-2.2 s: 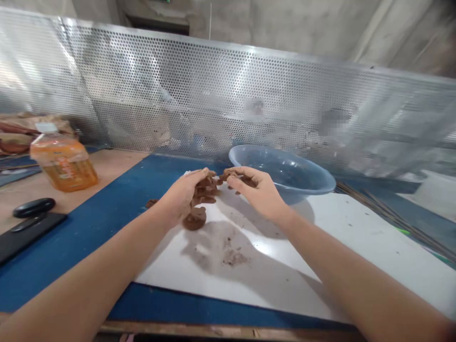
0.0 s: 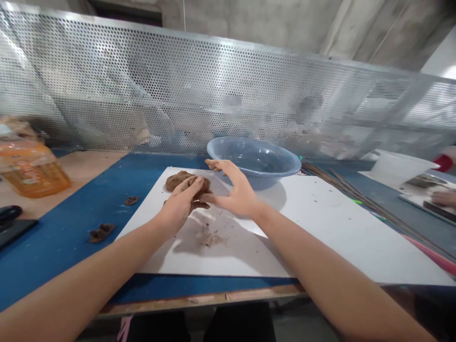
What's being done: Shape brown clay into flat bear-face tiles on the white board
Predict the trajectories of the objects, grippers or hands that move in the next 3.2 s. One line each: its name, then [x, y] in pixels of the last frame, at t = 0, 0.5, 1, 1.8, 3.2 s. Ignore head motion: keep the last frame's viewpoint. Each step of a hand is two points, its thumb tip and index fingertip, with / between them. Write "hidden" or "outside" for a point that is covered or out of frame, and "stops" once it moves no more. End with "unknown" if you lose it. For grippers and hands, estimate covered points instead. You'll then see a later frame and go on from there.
small ball of brown clay: [201, 186] [203, 181] [200, 180] [199, 180] [227, 179]
left hand: [205, 173]/[206, 184] [203, 169]/[212, 177] [195, 166]/[206, 175] [198, 168]/[204, 176] [188, 162]/[220, 180]
right hand: [198, 196]/[203, 165] [202, 185]/[207, 164] [202, 186]/[203, 165] [201, 190]/[205, 167] [219, 168]/[213, 153]

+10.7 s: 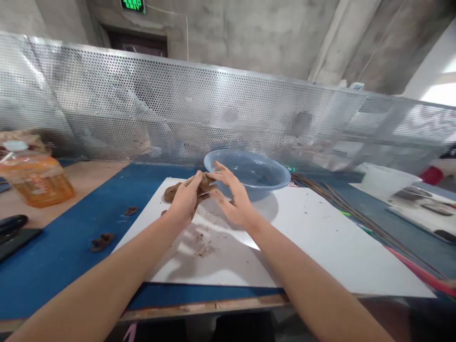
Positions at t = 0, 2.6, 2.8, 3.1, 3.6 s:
small ball of brown clay: [204, 183] [222, 200] [218, 203] [223, 191] [221, 184]
left hand: [204, 167]/[211, 176] [230, 186]/[235, 188] [226, 180]/[231, 186] [226, 164]/[235, 171] [221, 142]/[242, 157]
right hand: [210, 192]/[206, 172] [223, 190]/[220, 162] [230, 185]/[224, 159] [225, 163]/[218, 147] [205, 159]/[211, 140]

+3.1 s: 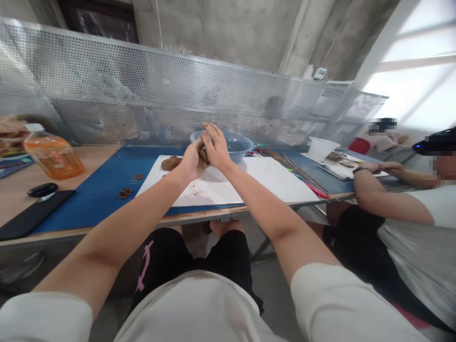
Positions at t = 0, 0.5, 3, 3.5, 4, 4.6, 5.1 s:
small ball of brown clay: [204, 154] [202, 147] [193, 174] [197, 174] [196, 173] [182, 164] [200, 175]
left hand: [204, 135]/[211, 141] [199, 120]/[213, 130] [186, 145]/[203, 149] [184, 145]/[206, 147] [172, 142]/[201, 141] [149, 137]/[186, 132] [177, 146]/[200, 141]
right hand: [203, 134]/[198, 125] [191, 131]/[194, 119] [202, 150]/[199, 136] unknown

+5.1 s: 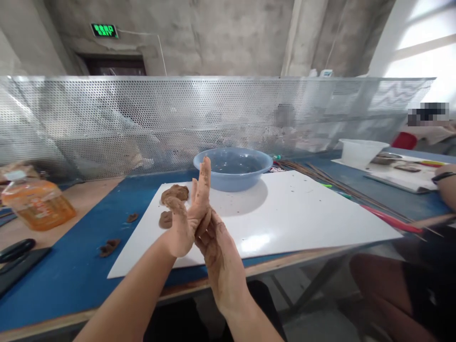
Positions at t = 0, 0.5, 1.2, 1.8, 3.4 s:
small ball of brown clay: [204, 222] [188, 212] [202, 231] [200, 230] [211, 227]
left hand: [167, 181]/[201, 167] [149, 175]/[192, 161] [169, 173]/[218, 175] [177, 173]/[216, 176] [175, 198]/[204, 196]
right hand: [217, 222]/[199, 200] [211, 235]/[209, 222] [195, 252]/[201, 212] [194, 255]/[198, 208] [205, 231]/[204, 222]

